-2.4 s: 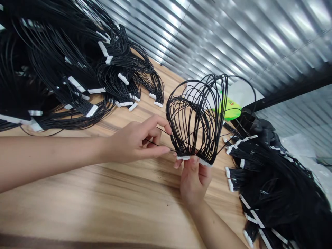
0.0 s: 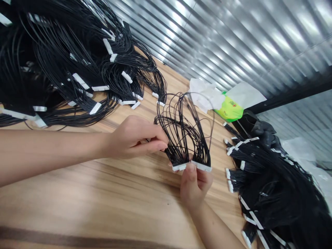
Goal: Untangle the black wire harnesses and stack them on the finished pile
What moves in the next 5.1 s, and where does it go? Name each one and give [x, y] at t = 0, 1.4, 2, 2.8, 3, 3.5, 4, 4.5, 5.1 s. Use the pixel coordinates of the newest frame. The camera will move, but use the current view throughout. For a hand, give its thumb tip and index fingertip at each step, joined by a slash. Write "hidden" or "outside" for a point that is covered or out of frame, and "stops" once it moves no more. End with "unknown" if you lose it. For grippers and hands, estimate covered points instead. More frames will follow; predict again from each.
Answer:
black wire harness with white connectors: [184, 133] [186, 130] [179, 126] [180, 126] [174, 126] [165, 127] [161, 130] [170, 129] [180, 125]
left hand: [166, 143]/[162, 149] [167, 142]/[179, 147] [170, 145]/[164, 140] [163, 118]/[170, 116] [163, 125]/[170, 126] [168, 124]/[172, 124] [171, 133]/[177, 135] [167, 126]/[179, 121] [164, 142]/[176, 151]
right hand: [186, 163]/[179, 165] [187, 154]/[180, 161] [180, 149]/[174, 156] [187, 150]/[179, 152] [183, 152]/[175, 153] [176, 156]/[167, 155] [173, 158]/[165, 159] [184, 151]/[175, 149] [190, 148]/[181, 149]

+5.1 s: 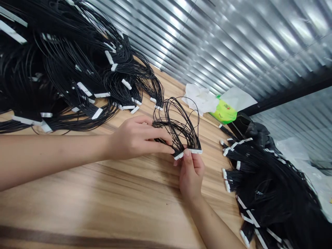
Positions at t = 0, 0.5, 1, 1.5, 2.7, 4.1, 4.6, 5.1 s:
left hand: [162, 143]/[174, 152] [168, 146]/[169, 145] [167, 144]/[165, 141] [165, 142]/[166, 140] [168, 149]/[168, 152] [164, 145]/[180, 149] [168, 145]/[166, 142] [166, 146]/[168, 145]
right hand: [186, 150]/[178, 150] [181, 152]/[174, 150] [180, 150]/[174, 152] [180, 151]/[174, 152] [186, 147]/[181, 152] [188, 148]/[180, 147] [179, 151]/[172, 149] [177, 152]/[170, 156]

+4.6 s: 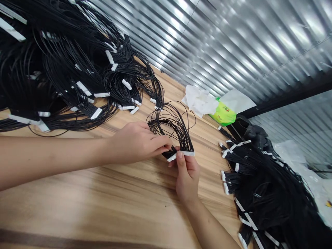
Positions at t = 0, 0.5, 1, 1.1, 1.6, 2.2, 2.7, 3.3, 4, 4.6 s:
black wire harness with white connectors: [171, 129] [171, 129] [169, 127] [170, 127] [170, 132] [171, 130] [171, 130] [171, 129] [170, 129] [164, 128]
left hand: [167, 146]/[166, 144] [166, 147]/[167, 147] [166, 149]/[166, 146] [169, 157]/[162, 149] [156, 197]/[154, 187] [164, 149]/[172, 150] [163, 147]/[174, 147] [163, 145]/[171, 146] [161, 143]/[173, 146] [162, 146]/[166, 146]
right hand: [178, 152]/[171, 151] [177, 154]/[169, 157] [175, 154]/[170, 159] [177, 151]/[171, 154] [184, 148]/[176, 148] [182, 149]/[174, 148] [182, 148]/[173, 149] [179, 148]/[172, 150] [179, 147]/[172, 148] [173, 148]/[168, 157]

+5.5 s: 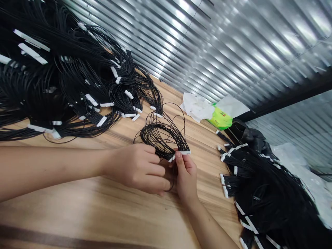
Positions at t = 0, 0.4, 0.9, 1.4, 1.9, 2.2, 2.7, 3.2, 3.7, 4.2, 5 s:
black wire harness with white connectors: [163, 136] [167, 137] [162, 141] [157, 147] [163, 142] [161, 143] [161, 145] [149, 158] [147, 160] [146, 161] [144, 166]
left hand: [164, 194]/[166, 182] [150, 161]/[169, 155] [157, 134]/[166, 132] [160, 133]/[169, 135] [164, 140]/[171, 138] [165, 132]/[169, 128] [164, 136]/[167, 132] [168, 138]/[172, 141] [169, 144]/[171, 147] [169, 147]/[170, 150] [169, 150]/[171, 154]
right hand: [177, 152]/[170, 154] [177, 152]/[171, 153] [175, 153]/[167, 154] [173, 156]/[164, 156] [180, 151]/[172, 152] [177, 153]/[170, 154] [176, 153]/[169, 154] [169, 161]/[161, 161] [168, 162]/[160, 163] [166, 164]/[157, 165] [165, 167]/[154, 168]

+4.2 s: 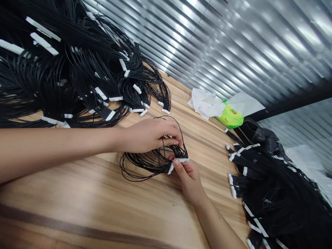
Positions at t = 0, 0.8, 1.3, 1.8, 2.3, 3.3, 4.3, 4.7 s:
black wire harness with white connectors: [154, 156] [152, 161] [158, 153] [182, 131] [180, 131] [170, 132] [173, 133] [177, 130]
left hand: [178, 143]/[179, 146] [179, 147]/[181, 150] [181, 134]/[185, 135] [176, 158]/[173, 158] [174, 140]/[175, 147] [177, 202]/[166, 183] [173, 190]/[183, 199] [177, 139]/[187, 138]
right hand: [174, 160]/[165, 161] [173, 164]/[162, 163] [180, 156]/[172, 156] [190, 150]/[182, 149] [186, 150]/[179, 151] [187, 149]/[180, 148] [189, 147]/[182, 149] [191, 147]/[184, 146]

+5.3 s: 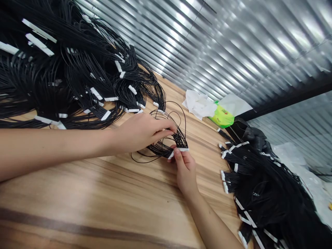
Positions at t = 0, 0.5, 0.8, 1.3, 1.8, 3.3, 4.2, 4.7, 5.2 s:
black wire harness with white connectors: [163, 135] [165, 133] [169, 132] [166, 132] [150, 136] [117, 77] hidden hidden hidden
black wire harness with white connectors: hidden hidden hidden hidden hidden hidden hidden [304, 231] outside
left hand: [171, 132]/[172, 131] [171, 138]/[175, 133] [171, 144]/[172, 141] [165, 141]/[166, 142] [168, 194]/[171, 188] unknown
right hand: [176, 148]/[169, 149] [176, 148]/[169, 150] [180, 146]/[173, 148] [174, 148]/[168, 156] unknown

